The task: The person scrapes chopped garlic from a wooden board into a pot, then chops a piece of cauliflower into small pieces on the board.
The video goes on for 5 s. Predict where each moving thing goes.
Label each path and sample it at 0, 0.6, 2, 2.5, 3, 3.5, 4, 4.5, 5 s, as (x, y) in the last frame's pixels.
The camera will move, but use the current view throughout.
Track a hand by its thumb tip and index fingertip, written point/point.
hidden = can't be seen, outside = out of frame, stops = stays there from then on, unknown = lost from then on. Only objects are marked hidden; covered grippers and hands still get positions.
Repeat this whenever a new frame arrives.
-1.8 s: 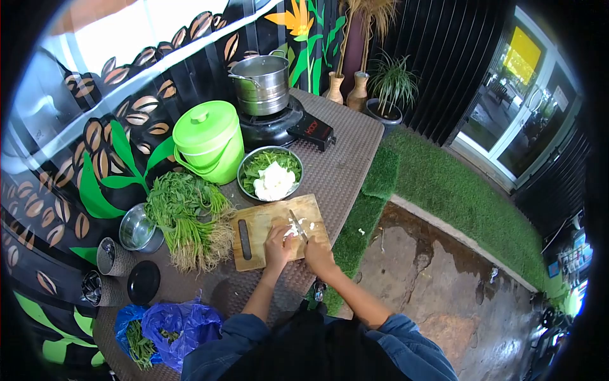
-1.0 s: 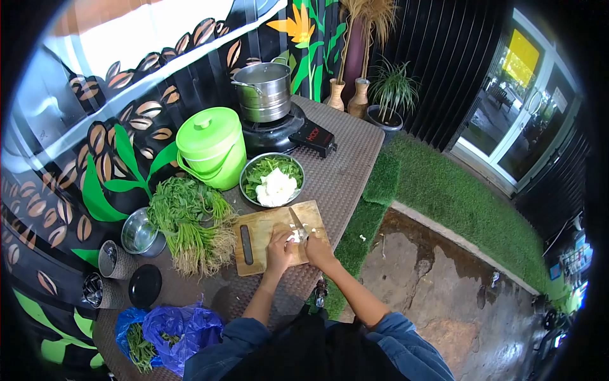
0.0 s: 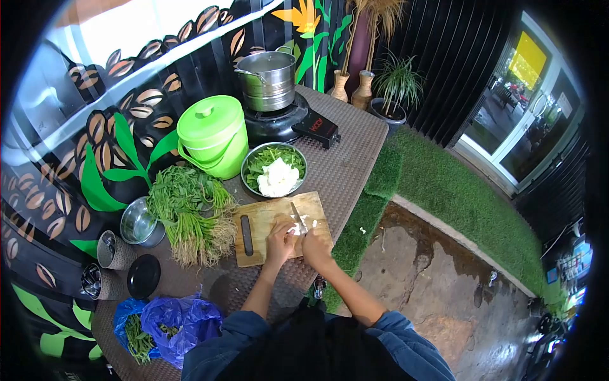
left hand: (291, 229)/(293, 223) (292, 228)/(293, 223) (291, 231)/(290, 224) (290, 231)/(290, 223) (290, 232)/(290, 224) (290, 231)/(289, 223) (288, 231)/(285, 224) (290, 234)/(285, 229) (286, 222)/(280, 225)

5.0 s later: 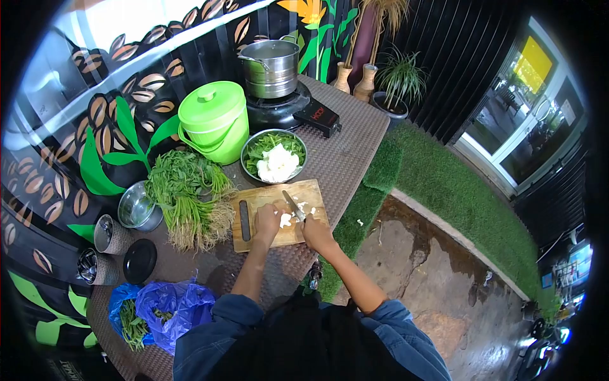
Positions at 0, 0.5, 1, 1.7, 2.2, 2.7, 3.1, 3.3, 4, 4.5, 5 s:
right hand: (302, 222)/(310, 220) (299, 224)/(307, 223) (296, 228)/(304, 228) (292, 227)/(302, 225) (292, 223)/(301, 222) (294, 222)/(301, 215) (293, 220)/(301, 216) (292, 225)/(299, 221) (292, 222)/(303, 214) stops

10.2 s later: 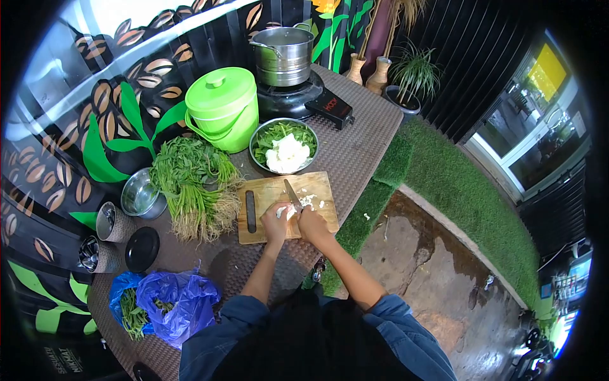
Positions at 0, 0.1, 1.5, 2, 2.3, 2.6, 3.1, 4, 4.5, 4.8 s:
left hand: (287, 205)/(287, 203) (287, 205)/(287, 203) (287, 203)/(286, 202) (288, 208)/(287, 199) (297, 218)/(296, 212) (296, 215)/(294, 210) (295, 212)/(292, 210) (293, 212)/(290, 207) stops

